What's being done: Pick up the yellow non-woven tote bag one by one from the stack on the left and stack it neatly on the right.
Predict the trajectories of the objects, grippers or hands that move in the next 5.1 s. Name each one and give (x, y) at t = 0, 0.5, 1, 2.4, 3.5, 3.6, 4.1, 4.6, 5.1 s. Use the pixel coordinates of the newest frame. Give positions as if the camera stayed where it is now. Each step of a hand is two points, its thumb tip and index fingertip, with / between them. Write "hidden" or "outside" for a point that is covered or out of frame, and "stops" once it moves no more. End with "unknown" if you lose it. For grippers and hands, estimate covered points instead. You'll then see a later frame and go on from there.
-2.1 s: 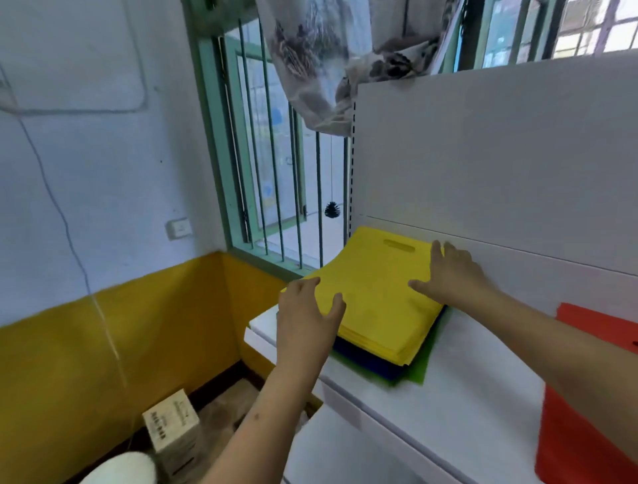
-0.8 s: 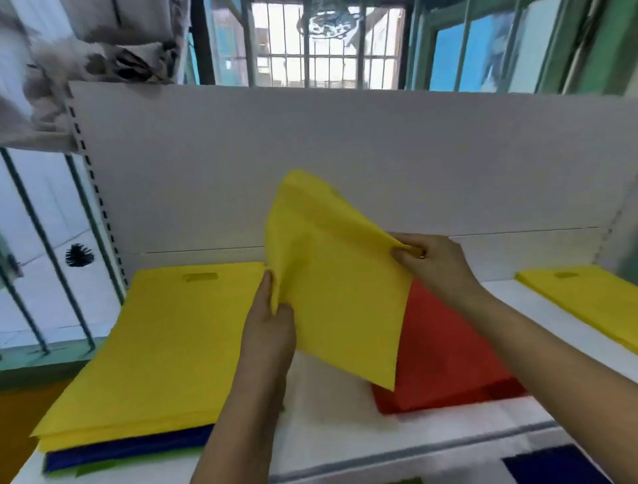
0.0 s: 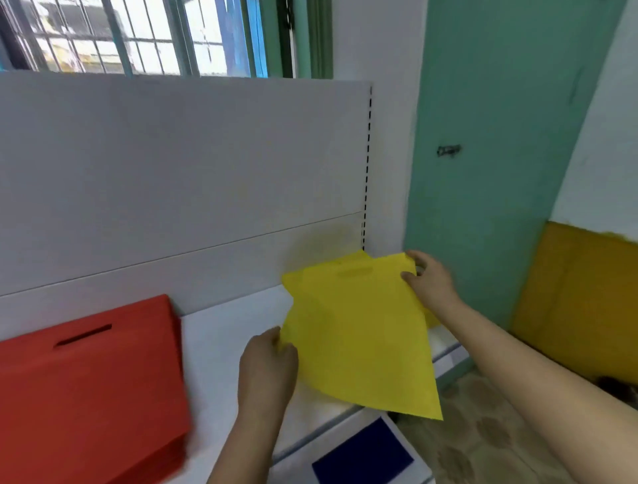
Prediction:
yellow non-woven tote bag: (361, 334) (375, 320) (371, 318) hidden hidden hidden (393, 274) stops
yellow non-woven tote bag: outside outside outside outside outside outside outside (174, 429) (367, 345)
left hand: (285, 351)/(294, 339) (323, 301)/(304, 305) (326, 284)/(303, 291) outside outside outside outside (109, 422)/(148, 378) (320, 322)/(318, 317)
right hand: (400, 275)/(405, 252) (369, 253)/(361, 245) (364, 248)/(355, 240) outside outside outside outside (254, 357)/(265, 366) (428, 318)/(419, 291)

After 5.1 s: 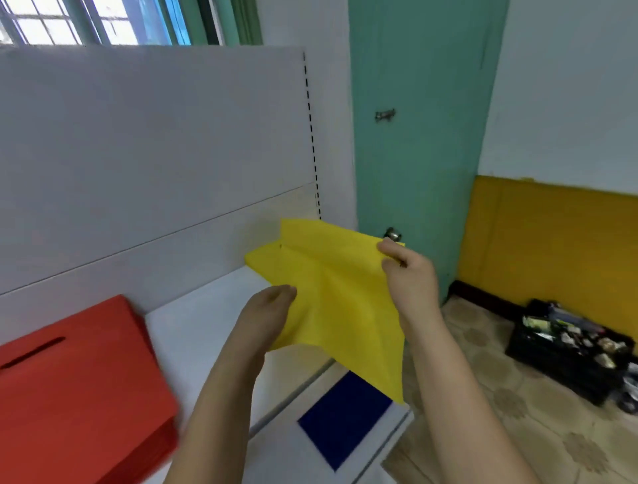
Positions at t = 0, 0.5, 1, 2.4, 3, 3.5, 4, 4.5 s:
yellow non-woven tote bag: (339, 297) (329, 265) (336, 267) hidden hidden hidden outside outside
yellow non-woven tote bag: outside outside outside outside outside outside outside (177, 348)
left hand: (292, 284)/(289, 282) (292, 287)/(285, 273) (303, 275)/(287, 290) unknown
right hand: (389, 263)/(378, 241) (336, 212)/(334, 194) (327, 227)/(325, 227) outside outside outside outside (307, 273)/(296, 268)

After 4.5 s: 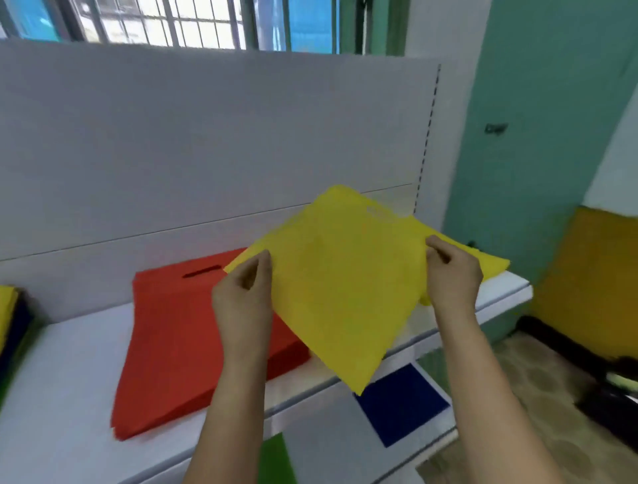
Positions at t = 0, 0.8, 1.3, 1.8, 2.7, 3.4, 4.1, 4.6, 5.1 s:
yellow non-woven tote bag: (341, 279) (429, 272) (425, 277) (444, 253) stops
yellow non-woven tote bag: (7, 311) (7, 311) (7, 311) (7, 311) (7, 311) (7, 311) outside outside (58, 400)
left hand: (266, 257)/(273, 256) (389, 273)/(380, 286) (402, 249)/(392, 258) (403, 253)/(371, 248) (104, 410)/(36, 412) outside outside outside outside
right hand: (434, 251)/(422, 245) (446, 216)/(439, 212) (420, 221)/(427, 225) (411, 201)/(414, 206) (82, 294)/(98, 267) outside outside outside (193, 347)/(211, 312)

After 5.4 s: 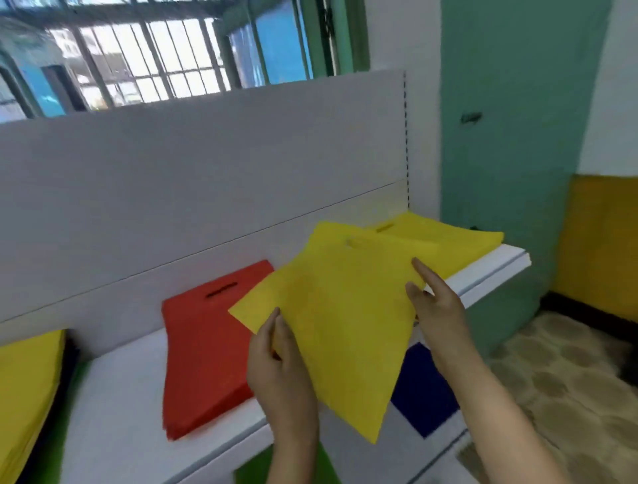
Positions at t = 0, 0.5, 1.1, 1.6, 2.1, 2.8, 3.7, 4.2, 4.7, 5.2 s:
yellow non-woven tote bag: (344, 319) (434, 249) (432, 246) (431, 249) (415, 241) stops
yellow non-woven tote bag: (22, 399) (22, 399) (22, 399) (22, 399) (22, 399) (22, 399) (22, 399) outside outside (335, 365)
left hand: (278, 320)/(277, 303) (377, 273)/(341, 261) (401, 245)/(373, 248) (390, 239)/(367, 243) (370, 244)/(347, 238) outside outside outside outside (250, 374)/(242, 331)
right hand: (408, 278)/(412, 255) (469, 219)/(460, 198) (414, 218)/(406, 206) (410, 223)/(410, 216) (351, 201)/(341, 192) (53, 356)/(75, 328) (10, 378)/(36, 347) outside/(8, 339) (134, 299)/(152, 322) (416, 261)/(448, 236)

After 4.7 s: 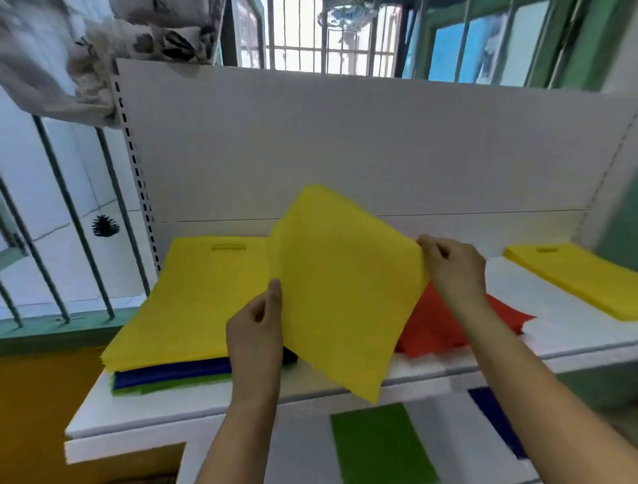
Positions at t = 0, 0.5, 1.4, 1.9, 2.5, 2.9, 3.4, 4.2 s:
yellow non-woven tote bag: (344, 284) (600, 346) outside (625, 280) (630, 283) stops
yellow non-woven tote bag: (199, 299) (199, 299) (199, 299) (199, 299) (199, 299) (199, 299) (199, 299) (223, 305)
left hand: (275, 282)/(296, 300) (510, 328)/(503, 292) (618, 291)/(600, 293) (588, 276)/(585, 279) (589, 271)/(556, 255) (529, 280)/(495, 262) (302, 350)/(263, 341) (192, 306)/(156, 308)
right hand: (423, 237)/(420, 259) outside outside (588, 240)/(586, 239) (561, 212)/(553, 210) (460, 221)/(459, 191) (298, 266)/(308, 221) (260, 262)/(258, 251)

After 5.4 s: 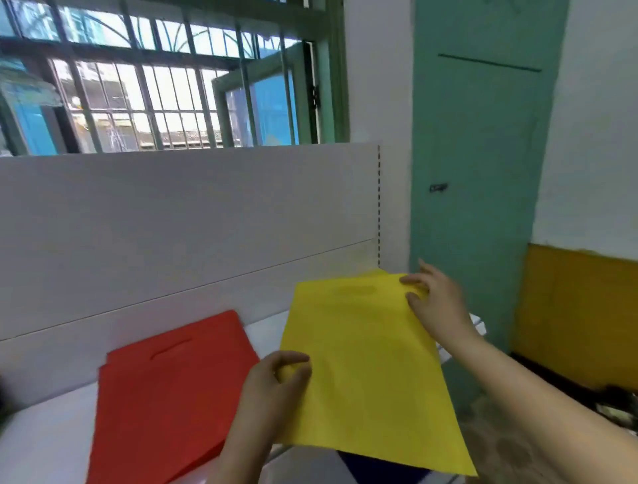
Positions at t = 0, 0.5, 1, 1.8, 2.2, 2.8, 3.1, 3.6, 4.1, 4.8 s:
yellow non-woven tote bag: (369, 364) (421, 333) (400, 308) (381, 281) stops
yellow non-woven tote bag: hidden hidden hidden hidden outside outside outside outside outside (290, 353)
left hand: (307, 367)/(310, 360) (375, 329)/(346, 314) (362, 307)/(353, 310) (359, 288)/(331, 286) (312, 307)/(273, 305) outside outside outside outside (219, 356)/(223, 346)
right hand: (409, 295)/(400, 282) (438, 269)/(428, 261) (390, 257)/(380, 251) (360, 245)/(355, 240) (272, 262)/(269, 244) outside outside outside outside (334, 291)/(327, 291)

